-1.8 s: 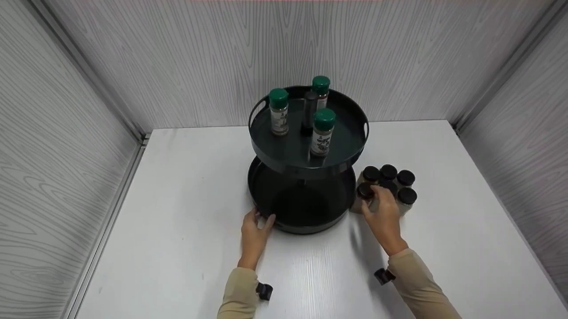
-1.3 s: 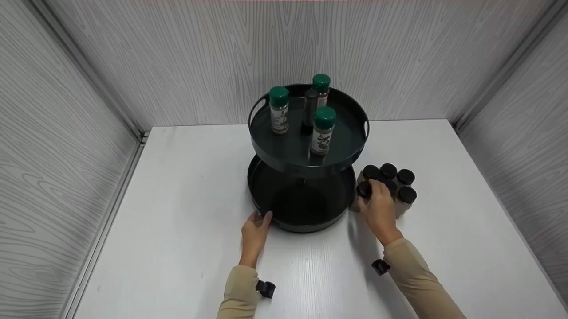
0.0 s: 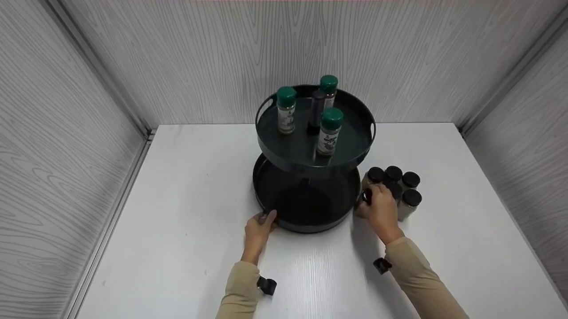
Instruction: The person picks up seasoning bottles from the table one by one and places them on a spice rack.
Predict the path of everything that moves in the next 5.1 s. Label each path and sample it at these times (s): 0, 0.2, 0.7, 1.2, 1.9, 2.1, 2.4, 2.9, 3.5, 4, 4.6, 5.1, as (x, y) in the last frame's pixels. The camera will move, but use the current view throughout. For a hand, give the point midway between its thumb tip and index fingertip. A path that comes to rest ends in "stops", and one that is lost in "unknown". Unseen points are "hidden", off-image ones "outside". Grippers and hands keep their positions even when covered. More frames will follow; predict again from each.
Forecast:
black-capped bottle of reddish-brown spice: (365, 201) (365, 202) (369, 208) (369, 211) (357, 206) (353, 204) (346, 202) (330, 198) (321, 199) (315, 201) (311, 198) (310, 197)
right hand: (364, 190) (364, 191) (370, 198) (371, 199) (357, 195) (352, 193) (344, 189) (329, 186) (319, 188) (311, 188) (306, 185) (307, 185)

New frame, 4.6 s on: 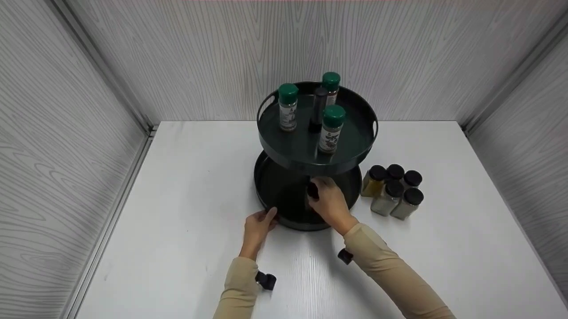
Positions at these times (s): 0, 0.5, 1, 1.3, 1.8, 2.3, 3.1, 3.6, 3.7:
right hand: (308, 183) (308, 183) (317, 188) (322, 190) (335, 192) (346, 191) (372, 188) (385, 186) (388, 187)

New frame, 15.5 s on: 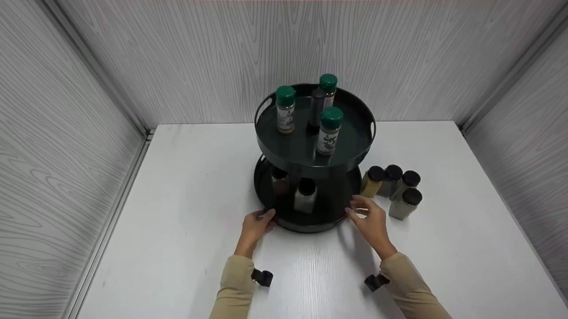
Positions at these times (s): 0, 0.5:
right hand: (346, 198) (377, 195)

